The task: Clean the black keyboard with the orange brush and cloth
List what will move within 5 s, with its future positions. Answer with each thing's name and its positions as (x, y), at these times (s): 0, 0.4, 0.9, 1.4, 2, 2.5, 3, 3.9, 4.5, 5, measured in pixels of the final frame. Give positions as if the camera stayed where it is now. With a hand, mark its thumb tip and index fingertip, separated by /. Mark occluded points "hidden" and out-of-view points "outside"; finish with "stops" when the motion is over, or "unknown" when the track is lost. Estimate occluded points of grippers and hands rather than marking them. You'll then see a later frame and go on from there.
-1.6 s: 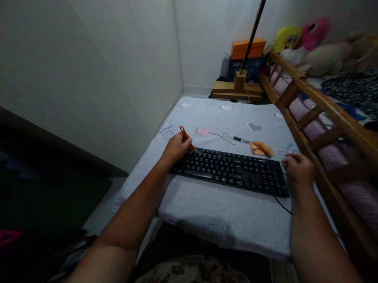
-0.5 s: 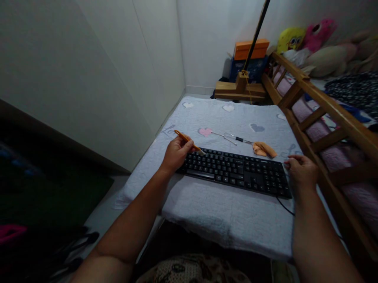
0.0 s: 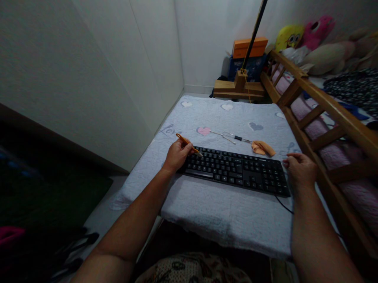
orange-handled brush: (190, 145) (176, 143) (165, 142) (162, 142) (189, 150) (184, 149) (168, 146) (162, 145) (174, 150) (190, 155)
left hand: (194, 144)/(190, 145) (180, 143)/(178, 144) (168, 142)/(166, 143) (166, 142)/(164, 143) (193, 149)/(189, 150) (187, 149)/(185, 149) (173, 146)/(170, 147) (167, 144)/(164, 146) (179, 149)/(175, 149) (194, 156)/(190, 155)

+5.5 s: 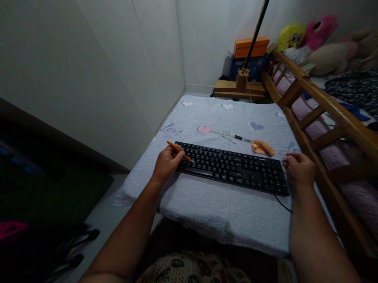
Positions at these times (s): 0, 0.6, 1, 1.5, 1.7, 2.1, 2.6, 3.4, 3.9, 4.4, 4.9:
orange-handled brush: (180, 153) (170, 150) (163, 150) (152, 149) (153, 153) (155, 155) (158, 155) (165, 155) (152, 153) (169, 158) (153, 154)
left hand: (185, 152)/(181, 152) (175, 149)/(170, 149) (167, 149)/(163, 148) (157, 149)/(153, 149) (158, 151)/(153, 152) (159, 152)/(155, 154) (163, 152)/(158, 153) (166, 150)/(164, 153) (153, 149)/(152, 151) (171, 152)/(167, 155) (154, 151)/(152, 153)

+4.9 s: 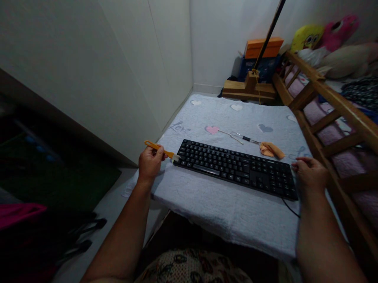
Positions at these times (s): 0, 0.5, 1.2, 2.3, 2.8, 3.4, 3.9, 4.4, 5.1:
orange-handled brush: (162, 150) (180, 153) (168, 147) (161, 151) (167, 154) (163, 148) (187, 147) (169, 142) (190, 139)
left hand: (164, 147)/(161, 148) (183, 149)/(178, 151) (168, 143)/(167, 144) (163, 146)/(160, 147) (168, 149)/(165, 150) (164, 144)/(161, 145) (188, 143)/(186, 144) (170, 140)/(169, 138) (194, 136)/(189, 136)

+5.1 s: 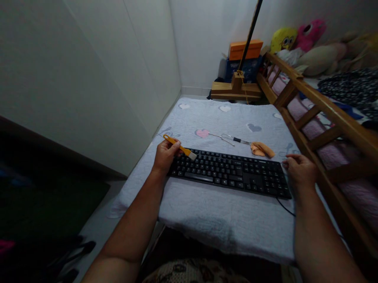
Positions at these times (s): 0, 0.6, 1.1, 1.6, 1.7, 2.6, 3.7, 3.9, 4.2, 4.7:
orange-handled brush: (180, 147) (172, 149) (177, 149) (172, 148) (168, 149) (169, 149) (157, 147) (157, 145) (177, 146) (178, 147)
left hand: (182, 143)/(178, 144) (173, 145)/(171, 145) (178, 145)/(175, 145) (172, 145)/(170, 145) (168, 144)/(167, 145) (169, 144)/(167, 144) (157, 145)/(157, 144) (157, 142)/(157, 142) (178, 143)/(174, 144) (179, 144)/(176, 145)

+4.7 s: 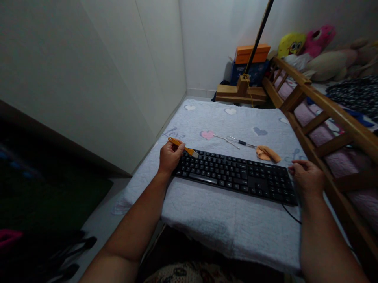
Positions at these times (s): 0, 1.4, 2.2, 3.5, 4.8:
orange-handled brush: (183, 147) (181, 147) (178, 146) (165, 145) (170, 146)
left hand: (184, 144)/(181, 145) (182, 143)/(178, 144) (179, 143)/(176, 143) (165, 141)/(164, 141) (169, 142)/(167, 142)

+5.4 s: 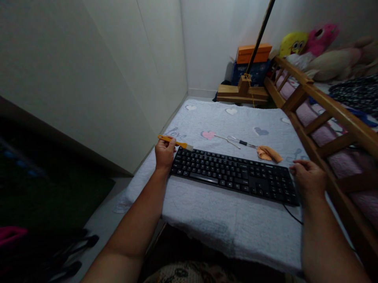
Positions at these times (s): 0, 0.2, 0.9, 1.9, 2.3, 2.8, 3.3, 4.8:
orange-handled brush: (175, 142) (178, 144) (164, 141) (191, 144) (183, 143) (189, 143) (180, 142) (179, 141)
left hand: (175, 138)/(172, 139) (179, 139)/(176, 141) (163, 138)/(161, 139) (192, 142)/(189, 142) (184, 140)/(181, 140) (191, 140)/(187, 141) (181, 140)/(179, 140) (179, 139)/(177, 140)

